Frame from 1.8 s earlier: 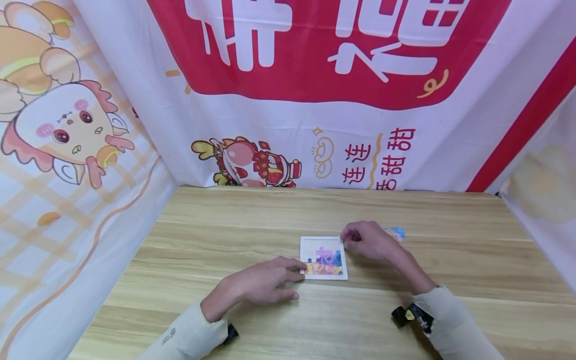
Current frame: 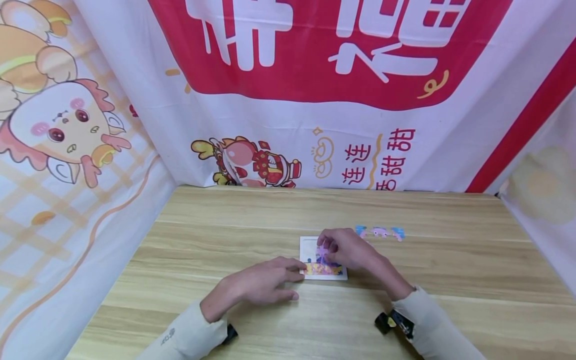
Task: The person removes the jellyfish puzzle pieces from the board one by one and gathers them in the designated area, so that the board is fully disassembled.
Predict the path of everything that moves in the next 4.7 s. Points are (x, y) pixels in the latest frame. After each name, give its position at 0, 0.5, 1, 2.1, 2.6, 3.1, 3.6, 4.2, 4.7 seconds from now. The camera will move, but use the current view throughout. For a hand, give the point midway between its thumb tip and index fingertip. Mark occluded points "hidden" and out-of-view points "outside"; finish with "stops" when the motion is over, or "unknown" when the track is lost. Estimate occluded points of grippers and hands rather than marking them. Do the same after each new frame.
pink and purple center puzzle piece: (323, 256) (323, 255) (332, 250) (375, 247) (384, 246) (383, 247) (381, 250) (381, 250) hidden
right hand: (318, 252) (317, 248) (328, 243) (372, 239) (378, 239) (377, 242) (376, 245) (366, 243) (344, 247)

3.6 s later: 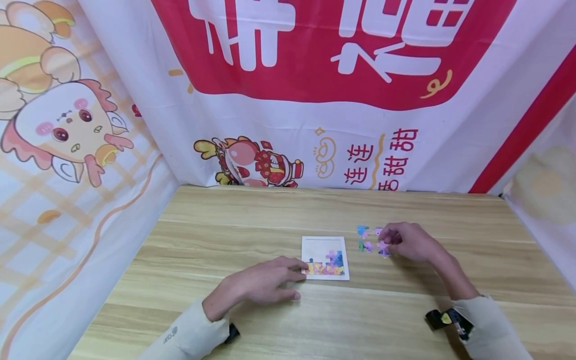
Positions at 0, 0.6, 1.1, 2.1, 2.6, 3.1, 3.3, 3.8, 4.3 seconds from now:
pink and blue edge puzzle piece: (337, 257) (337, 257) (337, 257) (335, 258) (336, 257) (335, 257) (337, 254) (354, 250) (376, 248)
right hand: (378, 246) (368, 243) (346, 248) (331, 257) (331, 256) (332, 250) (334, 248) (350, 243) (371, 242)

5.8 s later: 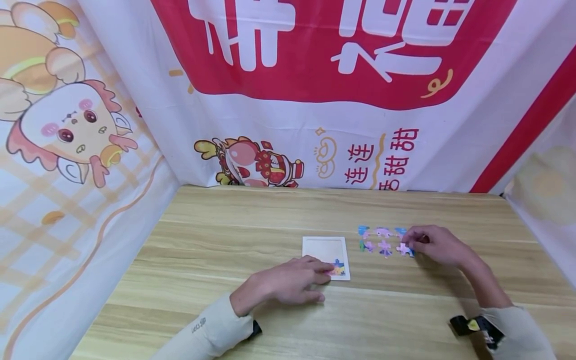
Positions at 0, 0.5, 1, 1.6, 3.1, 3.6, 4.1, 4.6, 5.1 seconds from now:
yellow corner puzzle piece with blue tab: hidden hidden hidden hidden (313, 267) (312, 266) (312, 265) (315, 264) (330, 260)
left hand: (324, 287) (324, 287) (323, 288) (313, 282) unknown
right hand: (400, 244) (401, 248) (392, 247) (366, 246) (313, 265) (312, 265) (310, 263) (314, 258) (328, 254)

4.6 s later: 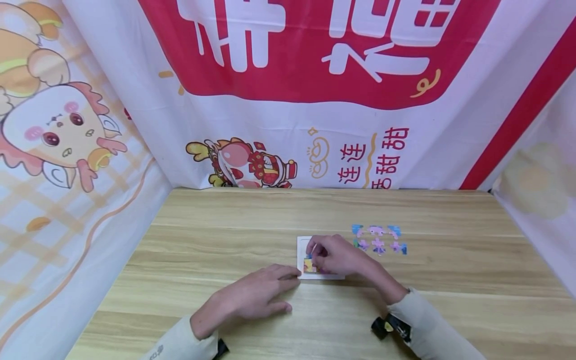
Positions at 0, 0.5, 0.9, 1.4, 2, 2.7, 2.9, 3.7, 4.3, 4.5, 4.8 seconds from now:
yellow corner puzzle piece with blue tab: (310, 264) (324, 260) (339, 258) (356, 258) (365, 261) stops
right hand: (309, 258) (322, 254) (336, 251) (352, 250) (361, 253) (359, 259) (358, 258) (335, 259) (320, 263) (318, 267) (318, 269)

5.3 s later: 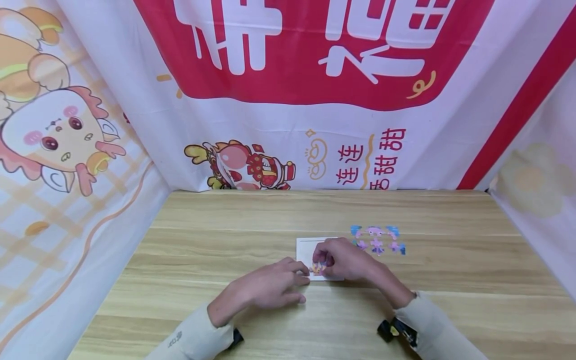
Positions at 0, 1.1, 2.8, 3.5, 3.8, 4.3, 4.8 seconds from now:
orange and pink edge puzzle piece: (318, 269) (326, 269) (381, 264) (378, 265) (377, 265) (377, 265) hidden
right hand: (316, 268) (323, 262) (376, 258) (374, 260) (375, 261) (370, 261) (356, 259)

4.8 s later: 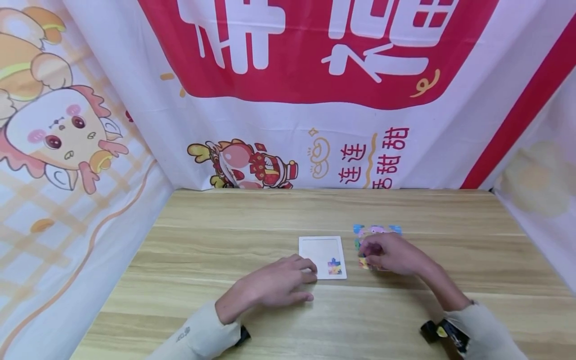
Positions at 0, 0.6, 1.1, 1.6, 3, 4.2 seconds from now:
yellow, pink and blue corner puzzle piece: (335, 267) (335, 267) (334, 268) (334, 268) (336, 266) (372, 261)
right hand: (358, 258) (339, 259) (331, 263) (331, 266) (332, 260) (367, 255)

